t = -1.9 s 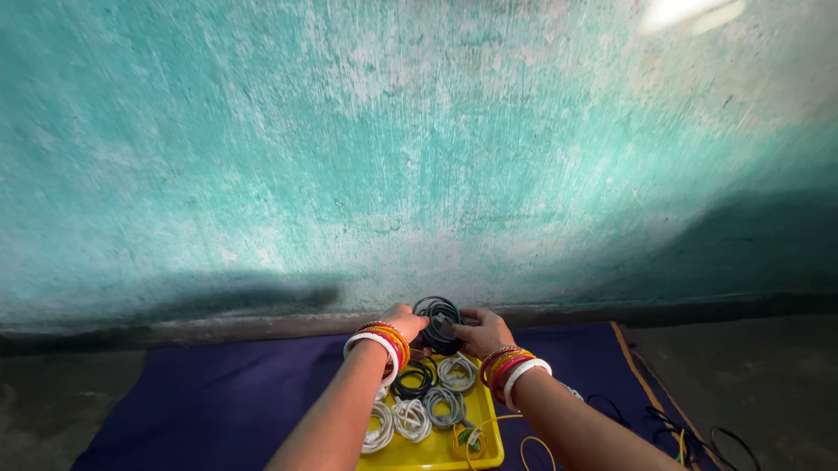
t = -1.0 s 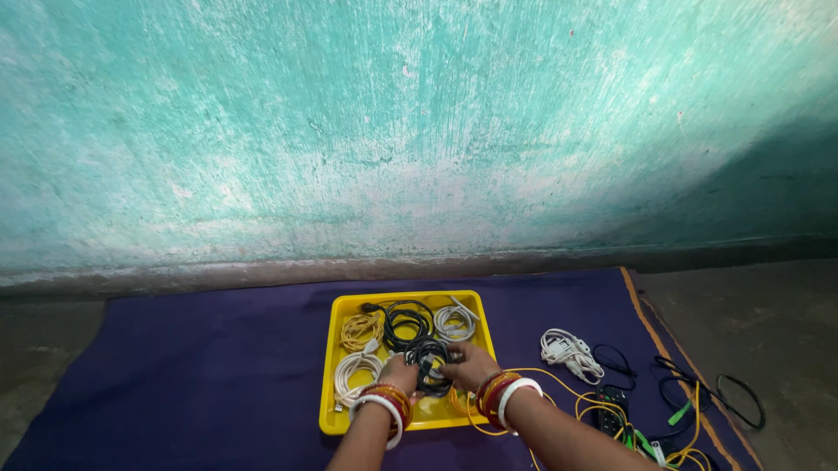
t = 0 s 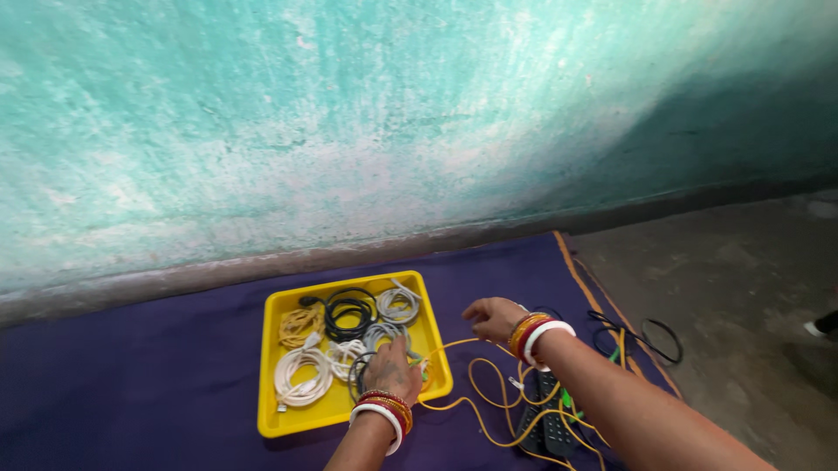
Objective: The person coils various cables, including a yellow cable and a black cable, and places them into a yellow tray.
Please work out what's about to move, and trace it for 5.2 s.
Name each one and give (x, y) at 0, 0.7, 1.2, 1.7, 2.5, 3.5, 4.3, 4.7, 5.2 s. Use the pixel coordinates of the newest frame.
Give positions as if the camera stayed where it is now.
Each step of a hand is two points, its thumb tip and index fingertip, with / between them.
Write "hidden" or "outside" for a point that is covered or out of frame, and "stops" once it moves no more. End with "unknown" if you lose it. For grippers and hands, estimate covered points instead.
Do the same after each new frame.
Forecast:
coiled black cable: (363, 375) (382, 387) stops
yellow cable with green connectors: (557, 406) (617, 391) (674, 406) hidden hidden hidden hidden hidden hidden
left hand: (416, 369)/(401, 341) (530, 419)/(519, 386) (552, 432)/(545, 406) (582, 281)/(582, 286) (593, 138)/(591, 110) (714, 292)/(739, 269) (383, 182)/(388, 147) (424, 196)/(439, 236) (426, 175)/(452, 241)
right hand: (478, 330)/(468, 315) (563, 399)/(559, 381) (580, 396)/(586, 394) (656, 223)/(637, 233) (649, 233)/(600, 209) (591, 128)/(561, 149) (425, 299)/(430, 291) (441, 267)/(430, 244) (460, 181)/(460, 190)

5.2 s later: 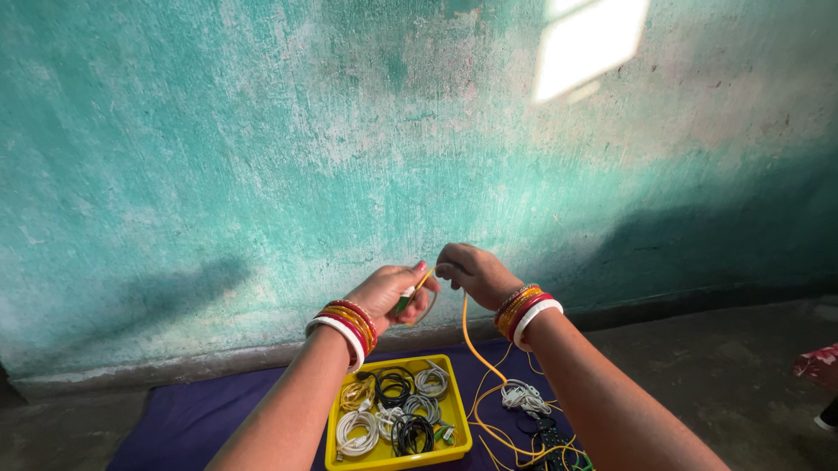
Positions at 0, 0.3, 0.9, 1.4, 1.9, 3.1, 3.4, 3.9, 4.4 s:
yellow cable with green connectors: (445, 285) (426, 292) (398, 307) (440, 311) (400, 300) (399, 268) (403, 311) (433, 292) (408, 283)
left hand: (424, 263)/(435, 290) (416, 243)/(426, 254) (401, 299)/(407, 308) (439, 289)/(437, 310) (393, 262)/(401, 261) (381, 236)/(400, 239) (405, 278)/(412, 302) (430, 263)/(436, 285) (403, 247)/(411, 257)
right hand: (440, 267)/(443, 272) (427, 287)/(419, 300) (404, 310)/(406, 307) (436, 299)/(439, 294) (431, 330)/(436, 334) (422, 338)/(424, 344) (425, 318)/(425, 317) (450, 287)/(451, 301) (424, 324)/(429, 326)

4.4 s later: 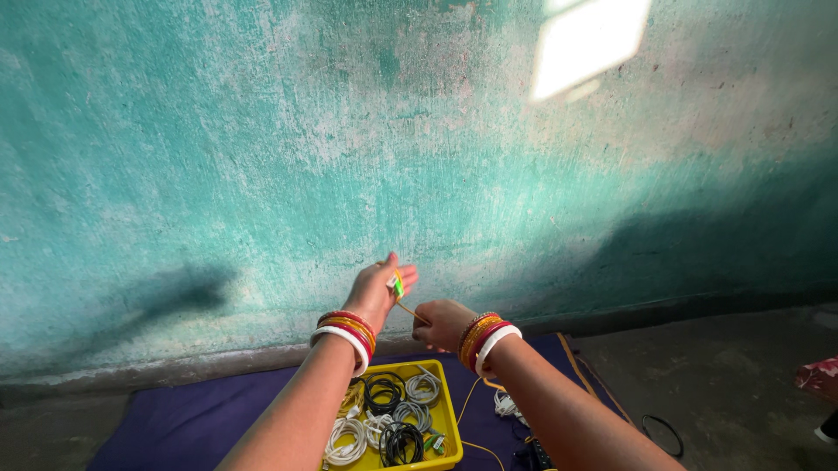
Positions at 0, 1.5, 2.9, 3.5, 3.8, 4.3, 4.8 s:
yellow cable with green connectors: (399, 288) (384, 291) (406, 279) (395, 284) (420, 306) (413, 305) (408, 301)
left hand: (394, 251)/(402, 261) (380, 257)/(386, 268) (400, 255)/(408, 259) (381, 258)/(393, 279) (402, 284)/(402, 306) (396, 274)/(400, 294) (405, 266)/(414, 275)
right hand: (416, 331)/(421, 333) (417, 322)/(422, 325) (416, 328)/(415, 335) (415, 364)/(420, 365) (441, 322)/(434, 320) (420, 320)/(421, 315) (420, 305)/(422, 308)

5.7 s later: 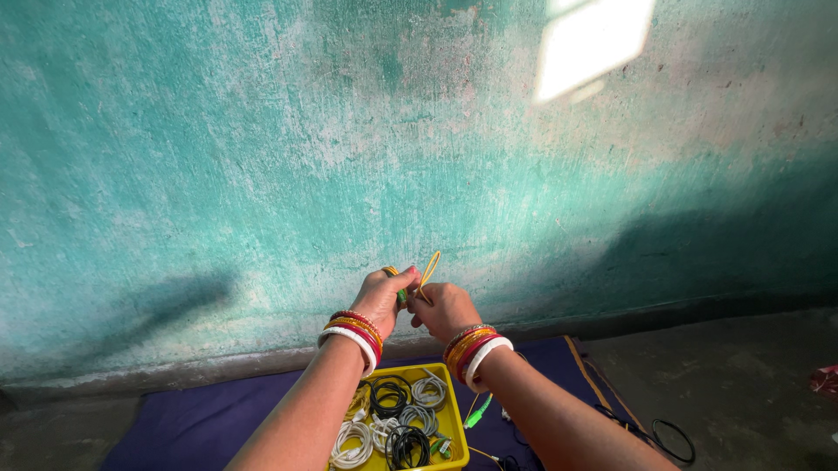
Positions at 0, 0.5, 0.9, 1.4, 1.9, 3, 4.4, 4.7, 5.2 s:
yellow cable with green connectors: (411, 288) (411, 278) (403, 287) (407, 297) (389, 302) (418, 309) (415, 295) (389, 280) (363, 286)
left hand: (413, 268)/(414, 277) (414, 274)/(413, 279) (400, 278)/(410, 289) (402, 266)/(405, 278) (389, 285)/(394, 289) (421, 284)/(421, 296) (404, 275)/(412, 286) (373, 263)/(380, 263) (361, 276)/(355, 283)
right hand: (410, 298)/(410, 305) (408, 298)/(409, 304) (445, 271)/(438, 296) (438, 338)/(442, 339) (396, 331)/(401, 344) (433, 279)/(420, 290) (447, 315)/(444, 328) (414, 348)/(414, 352) (387, 334)/(385, 330)

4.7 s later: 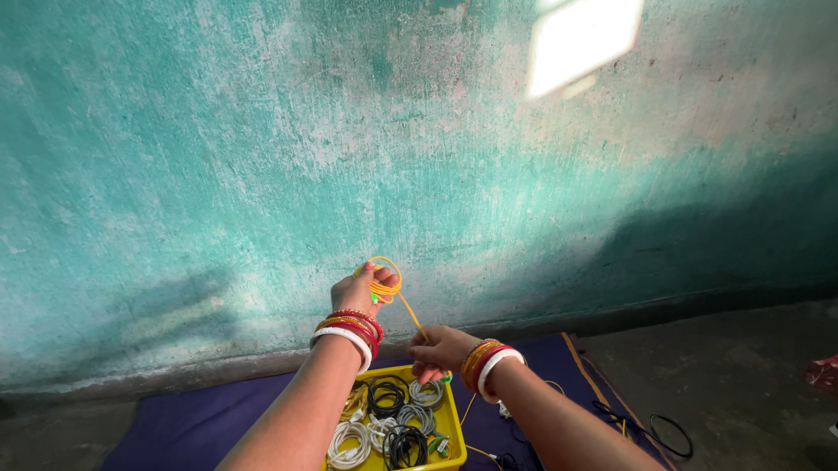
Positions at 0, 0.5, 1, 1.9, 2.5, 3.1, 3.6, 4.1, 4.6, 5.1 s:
yellow cable with green connectors: (385, 281) (359, 288) (409, 313) (413, 311) (424, 320) (421, 308) (421, 303) (405, 301) (410, 306) (396, 301)
left hand: (369, 264)/(376, 264) (357, 277)/(351, 285) (407, 280)/(410, 303) (409, 300)/(409, 297) (424, 305)/(423, 306) (413, 293)/(408, 290) (412, 285)/(407, 283) (390, 286)/(394, 289) (410, 295)/(407, 292) (387, 289)/(380, 287)
right hand: (411, 349)/(411, 353) (383, 336)/(381, 331) (433, 293)/(429, 289) (421, 304)/(422, 296) (445, 292)/(443, 290) (443, 277)/(435, 284) (436, 274)/(427, 277) (412, 280)/(408, 287) (421, 297)/(418, 292) (399, 309)/(416, 311)

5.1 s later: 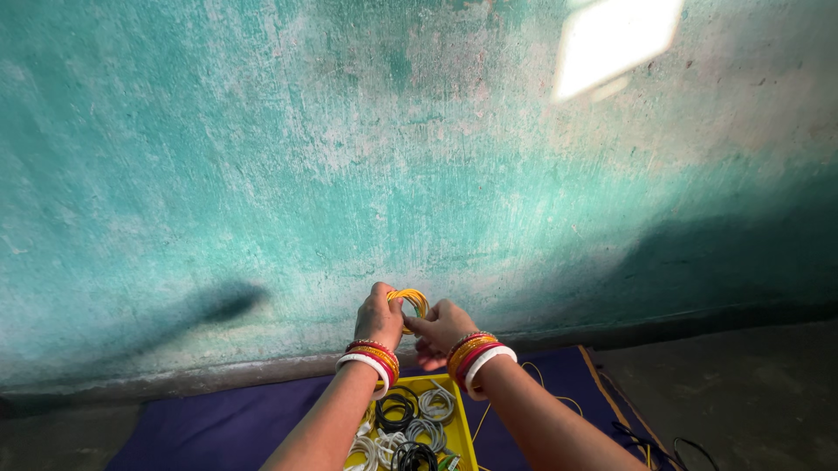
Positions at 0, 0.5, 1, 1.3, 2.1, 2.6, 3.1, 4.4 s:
yellow cable with green connectors: (409, 309) (384, 308) (415, 327) (416, 326) (417, 307) (414, 299) (418, 311) (413, 293)
left hand: (399, 295)/(391, 293) (372, 295)/(376, 286) (412, 320)/(414, 310) (409, 314)/(415, 313) (408, 294)/(409, 289) (406, 291)/(405, 284) (417, 303)/(427, 295) (405, 285)/(405, 280)
right hand: (411, 318)/(429, 320) (439, 322)/(434, 317) (472, 280)/(468, 277) (478, 283)/(475, 281) (440, 296)/(435, 298) (416, 296)/(414, 296) (425, 328)/(419, 322) (416, 312)/(414, 310)

